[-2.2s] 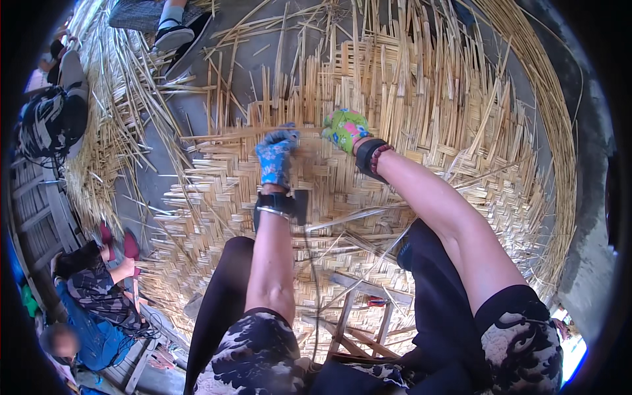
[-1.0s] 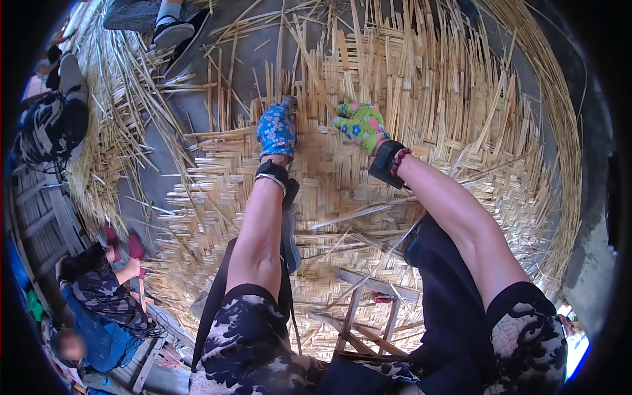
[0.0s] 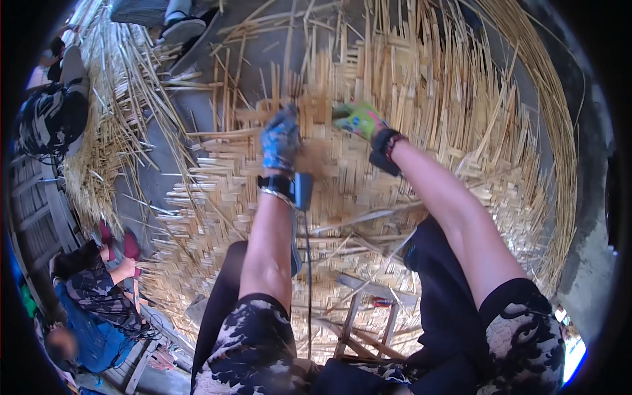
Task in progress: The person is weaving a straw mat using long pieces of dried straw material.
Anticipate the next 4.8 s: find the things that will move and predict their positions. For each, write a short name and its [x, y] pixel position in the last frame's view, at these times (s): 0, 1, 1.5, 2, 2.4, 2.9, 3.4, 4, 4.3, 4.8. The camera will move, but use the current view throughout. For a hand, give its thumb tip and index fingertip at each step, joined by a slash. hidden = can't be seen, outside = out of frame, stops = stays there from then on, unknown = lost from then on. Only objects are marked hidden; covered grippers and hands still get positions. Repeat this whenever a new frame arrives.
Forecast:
left hand: [297, 122]/[295, 109] [258, 122]/[258, 116] [274, 110]/[272, 97] [282, 109]/[279, 85] [284, 105]/[281, 93] [268, 111]/[265, 107] [261, 125]/[258, 121] [335, 156]/[339, 124] [363, 169]/[348, 147] [386, 147]/[381, 119]
right hand: [338, 121]/[334, 116] [288, 133]/[295, 126] [296, 120]/[299, 121] [290, 125]/[296, 120] [294, 126]/[295, 118] [294, 119]/[290, 105] [292, 156]/[293, 131] [373, 163]/[360, 147] [395, 151]/[387, 143] [430, 177]/[430, 168]

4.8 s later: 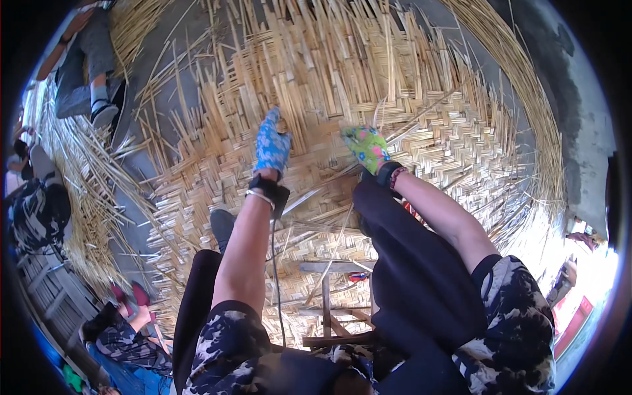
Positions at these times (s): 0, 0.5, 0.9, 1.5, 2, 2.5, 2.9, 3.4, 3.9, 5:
long tan straw strip: hidden hidden [390, 108] [339, 120] [240, 98] [332, 46] [324, 54] [314, 47] [312, 47] [306, 77]
left hand: [290, 134]/[275, 111] [316, 141]/[303, 123] [370, 150]/[355, 138] [317, 155]/[313, 148] [235, 80]/[229, 79] [286, 100]/[275, 100] [261, 90]/[254, 93] [290, 152]/[282, 157] [302, 147]/[292, 148] [293, 206]/[290, 201]
right hand: [354, 141]/[351, 133] [357, 123]/[353, 113] [398, 104]/[393, 90] [400, 106]/[402, 87] [353, 108]/[354, 108] [355, 94]/[356, 88] [349, 94]/[349, 88] [345, 88]/[350, 82] [346, 91]/[348, 85] [375, 146]/[369, 142]

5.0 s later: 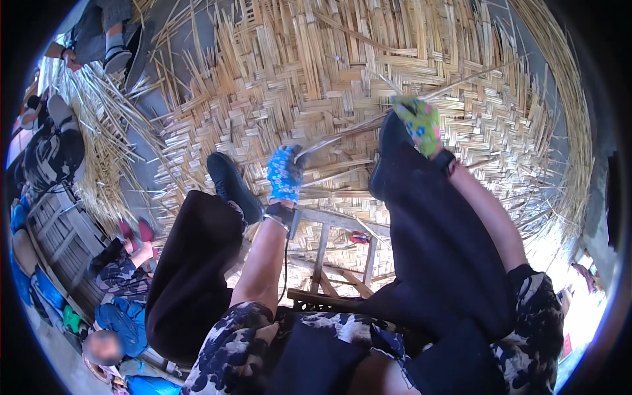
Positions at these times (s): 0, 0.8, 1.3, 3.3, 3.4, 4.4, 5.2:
long pale straw strip: [444, 89] [447, 88] [427, 46] [258, 102] [256, 103] [251, 129] [261, 74]
left hand: [302, 153]/[299, 147] [340, 141]/[337, 123] [379, 110]/[370, 99] [300, 123]/[298, 117] [300, 123]/[297, 116] [244, 114]/[241, 112] [302, 104]/[304, 98]
right hand: [397, 102]/[391, 97] [433, 91]/[429, 89] [411, 97]/[403, 86] [319, 144]/[315, 138] [317, 141]/[313, 136] [308, 152]/[310, 157] [323, 130]/[314, 127]

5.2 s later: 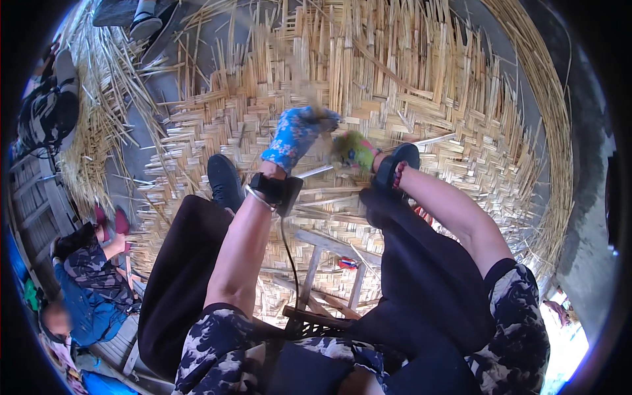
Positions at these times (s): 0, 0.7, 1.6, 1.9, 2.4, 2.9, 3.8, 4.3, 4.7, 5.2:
long pale straw strip: [296, 84] [381, 58] [406, 55] [395, 50] [395, 52] [410, 55] [346, 59] [335, 57] [337, 62] [338, 68]
left hand: [333, 122]/[334, 117] [320, 140]/[321, 150] [333, 135]/[336, 134] [334, 129]/[334, 137] [337, 128]/[340, 141] [337, 128]/[338, 137] [336, 127]/[337, 137] [333, 85]/[325, 88] [332, 99]/[328, 99] [326, 135]/[322, 131]
right hand: [338, 152]/[328, 148] [342, 116]/[330, 111] [345, 117]/[336, 113] [347, 121]/[335, 113] [350, 100]/[336, 106] [340, 120]/[335, 113] [343, 121]/[332, 113] [339, 118]/[330, 110] [343, 123]/[338, 118] [352, 126]/[349, 121]

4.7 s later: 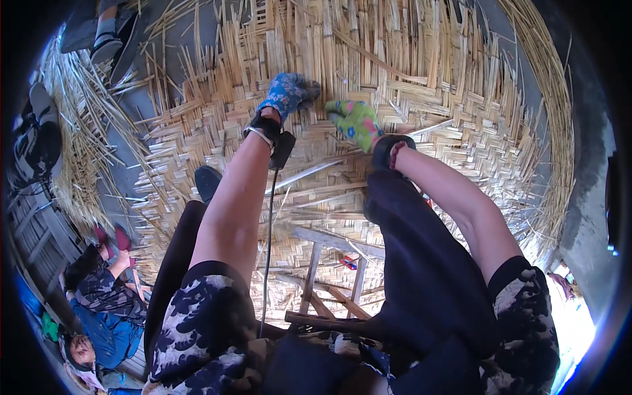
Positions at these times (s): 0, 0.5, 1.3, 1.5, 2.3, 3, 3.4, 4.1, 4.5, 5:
long tan straw strip: [341, 38] [341, 38] [341, 38] [341, 38] [341, 38] [341, 38] [341, 38] [341, 38] [341, 38] [317, 18]
left hand: [316, 94]/[312, 93] [314, 133]/[309, 129] [311, 136]/[307, 133] [307, 137]/[302, 134] [257, 136]/[258, 136] [259, 134]/[258, 137] [260, 135]/[261, 139] [262, 136]/[261, 139] [314, 145]/[299, 144] [311, 118]/[297, 123]
right hand: [330, 120]/[324, 114] [340, 120]/[337, 114] [317, 135]/[309, 126] [312, 136]/[306, 128] [323, 139]/[322, 135] [328, 136]/[326, 130] [320, 137]/[324, 132] [324, 139]/[330, 134] [355, 146]/[357, 137] [387, 80]/[392, 73]

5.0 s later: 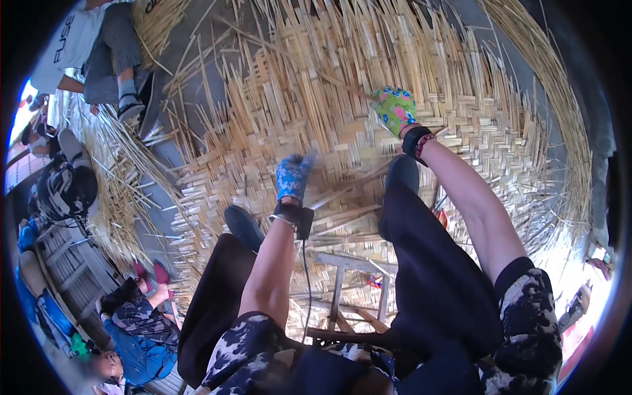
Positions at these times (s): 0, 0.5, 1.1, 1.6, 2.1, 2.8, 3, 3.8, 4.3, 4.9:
long tan straw strip: [301, 64] [338, 59] hidden hidden [314, 43] [292, 117] [281, 125] [231, 146] stops
left hand: [315, 154]/[305, 160] [298, 95]/[295, 91] [333, 85]/[331, 75] [352, 62]/[344, 51] [343, 79]/[345, 71] [303, 110]/[299, 107] [301, 117]/[297, 115] [286, 96]/[279, 88] [290, 103]/[288, 93] [260, 109]/[256, 103]
right hand: [377, 106]/[380, 98] [387, 90]/[389, 93] [403, 92]/[396, 80] [410, 86]/[399, 81] [384, 96]/[377, 88] [405, 117]/[404, 90] [402, 127]/[404, 96] [298, 111]/[300, 107] [305, 103]/[300, 95] [313, 119]/[298, 99]

